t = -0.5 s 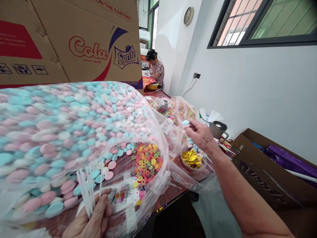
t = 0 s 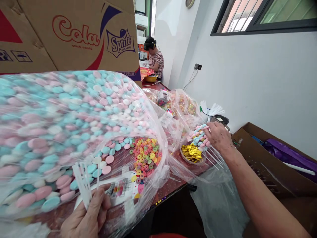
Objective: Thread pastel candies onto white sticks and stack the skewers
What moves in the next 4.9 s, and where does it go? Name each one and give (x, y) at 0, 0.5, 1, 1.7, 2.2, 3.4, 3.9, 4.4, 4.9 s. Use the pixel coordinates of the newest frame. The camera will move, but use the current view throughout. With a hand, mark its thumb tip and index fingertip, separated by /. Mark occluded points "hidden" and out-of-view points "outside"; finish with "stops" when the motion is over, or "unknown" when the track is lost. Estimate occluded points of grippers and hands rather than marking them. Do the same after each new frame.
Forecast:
bunch of white sticks: (83, 185) (88, 181) (75, 189) (77, 192) (79, 191) (89, 187) (101, 182) (105, 180) (102, 181)
single white stick: (98, 177) (102, 173) (92, 182) (96, 179) (97, 178) (104, 176) (113, 173) (117, 174) (111, 179)
pink macaron-shaped candy: hidden hidden hidden hidden hidden (120, 166) (122, 155) (119, 156) (114, 161)
left hand: (106, 186)/(108, 187) (108, 187)/(108, 192) (96, 192)/(102, 192) (95, 196)/(101, 196) (97, 194)/(103, 197) (101, 195)/(108, 203) (108, 195)/(110, 209) (110, 194)/(110, 210) (108, 194)/(111, 206)
right hand: (204, 130)/(202, 132) (181, 163)/(177, 164) (161, 167)/(157, 160) (109, 174)/(109, 172) (109, 165)/(107, 165) (122, 165)/(123, 167) (118, 156)/(125, 153) (118, 156)/(121, 152) (115, 163)/(111, 159)

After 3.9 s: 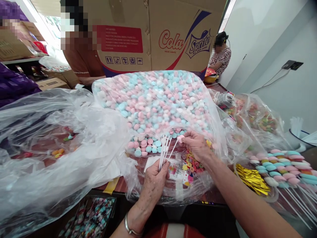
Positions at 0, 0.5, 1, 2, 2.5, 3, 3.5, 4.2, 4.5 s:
bunch of white sticks: (164, 151) (167, 152) (165, 151) (161, 150) (171, 153) stops
pink macaron-shaped candy: (181, 139) (182, 139) (176, 141) (168, 154) (174, 157) stops
left hand: (168, 163)/(167, 173) (169, 163)/(168, 174) (168, 163)/(168, 172) (166, 162)/(167, 169) (171, 164)/(172, 173) (171, 165)/(174, 168) (171, 165)/(173, 170) stops
right hand: (179, 138)/(183, 139) (182, 138)/(182, 136) (177, 143)/(174, 138) (187, 156)/(185, 156) (184, 144)/(182, 141) stops

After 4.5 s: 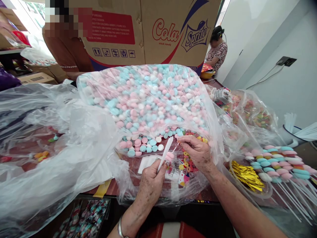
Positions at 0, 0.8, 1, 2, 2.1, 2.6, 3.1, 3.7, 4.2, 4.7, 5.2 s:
bunch of white sticks: (165, 153) (165, 154) (163, 152) (157, 157) (159, 154) (154, 150) (145, 150) (142, 151) (139, 151) (146, 151) (160, 151)
single white stick: (171, 154) (171, 154) (169, 154) (164, 153) (165, 155) (162, 147) (155, 148) (154, 148) (152, 148) (158, 148) (168, 149)
pink macaron-shaped candy: (169, 157) (169, 157) (168, 156) (162, 157) (164, 159) (161, 151) (155, 151) (154, 151) (152, 151) (157, 151) (166, 155)
white macaron-shaped candy: (160, 147) (160, 147) (160, 147) (160, 147) (160, 147) (160, 147) (160, 147) (160, 147) (160, 147) (164, 142) (176, 134)
left hand: (165, 164)/(168, 170) (165, 164)/(166, 173) (165, 165)/(166, 173) (162, 168)/(167, 172) (161, 169)/(166, 172) (159, 162)/(160, 170) (155, 159)/(156, 167) (155, 159)/(155, 165) (154, 159)/(154, 165) (156, 161)/(157, 167) (163, 163)/(165, 169)
right hand: (182, 143)/(179, 141) (181, 145)/(176, 144) (182, 144)/(177, 144) (136, 139)/(137, 142) (96, 127)/(94, 133) (180, 122)/(177, 126) (187, 137)/(181, 137) (186, 137)/(181, 135) (162, 142)/(159, 142) (164, 145)/(161, 144) (176, 133)/(176, 131)

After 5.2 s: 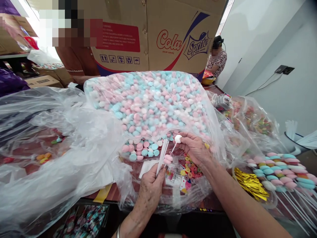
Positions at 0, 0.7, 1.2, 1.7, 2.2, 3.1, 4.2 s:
white macaron-shaped candy: (178, 139) (175, 142) (174, 144) (166, 154) (169, 149) stops
right hand: (179, 138)/(179, 136) (175, 141)/(173, 138) (176, 145)/(170, 142) (168, 158)/(159, 150) (193, 151)/(192, 155) (184, 155)/(182, 157) (179, 145)/(178, 144)

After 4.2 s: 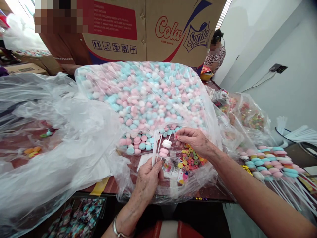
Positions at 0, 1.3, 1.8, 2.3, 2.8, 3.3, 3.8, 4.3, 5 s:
bunch of white sticks: (156, 147) (165, 150) (152, 147) (161, 150) (164, 150) (166, 151) (165, 151) (165, 151) (162, 150)
single white stick: (165, 149) (174, 153) (164, 145) (170, 149) (172, 152) (174, 153) (172, 153) stops
pink macaron-shaped candy: (164, 153) (171, 156) (162, 150) (168, 154) (169, 155) (171, 156) (169, 156) stops
white macaron-shaped candy: (167, 143) (183, 140) (181, 147) (184, 139) (185, 141) (184, 139) (179, 142) (180, 143) (177, 142)
yellow ring candy: hidden hidden hidden (178, 139) (178, 142) (179, 145) (178, 147) (177, 149) (174, 148)
right hand: (176, 138)/(176, 138) (183, 142)/(183, 139) (178, 150)/(174, 149) (178, 140)/(178, 140) (179, 144)/(178, 141) (183, 135)/(177, 136) (175, 144)/(168, 145) (180, 143)/(172, 138) (180, 146)/(173, 136)

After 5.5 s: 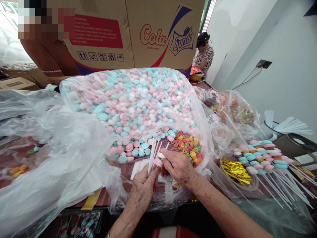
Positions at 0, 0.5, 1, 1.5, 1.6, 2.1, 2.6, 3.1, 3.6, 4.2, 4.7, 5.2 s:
bunch of white sticks: (153, 155) (142, 153) (146, 153) (155, 155) (156, 156) (159, 157) (158, 157) (158, 157) (157, 156) (147, 154) (143, 154) hidden
single white stick: (160, 157) (155, 152) (157, 152) (163, 156) (164, 157) (166, 158) (166, 158) (166, 158) (164, 161) (156, 155) (154, 153) hidden
pink macaron-shaped candy: (158, 162) (153, 158) (155, 158) (160, 161) (161, 162) (162, 163) (163, 163) (163, 163) (161, 164) (155, 160) (153, 159) hidden
white macaron-shaped candy: (161, 155) (155, 147) (158, 147) (166, 150) (167, 152) (169, 153) (170, 153) (169, 153) (166, 159) (158, 150) (155, 149) hidden
yellow ring candy: (160, 152) (155, 151) (157, 151) (164, 155) (165, 156) (167, 157) (167, 157) (167, 157) (164, 161) (157, 154) (154, 153) hidden
orange-yellow ring candy: hidden hidden hidden (174, 143) (175, 143) (173, 145) (173, 143) (173, 144) (169, 156) (159, 145) (156, 143) hidden
left hand: (158, 168)/(155, 181) (153, 165)/(153, 173) (154, 165)/(154, 173) (158, 168)/(158, 179) (159, 168)/(158, 180) (160, 169)/(158, 181) (160, 170)/(157, 184) (160, 170)/(158, 181) (159, 168)/(157, 182) (154, 166)/(155, 175) (151, 165)/(152, 175) unknown
right hand: (163, 159)/(156, 151) (179, 144)/(175, 143) (170, 153)/(168, 155) (174, 142)/(175, 143) (176, 142)/(177, 141) (174, 147)/(173, 144) (175, 146)/(172, 144) (175, 146)/(173, 144) (168, 157)/(165, 157) (169, 142)/(164, 141) (166, 144)/(165, 144) (165, 143)/(165, 141)

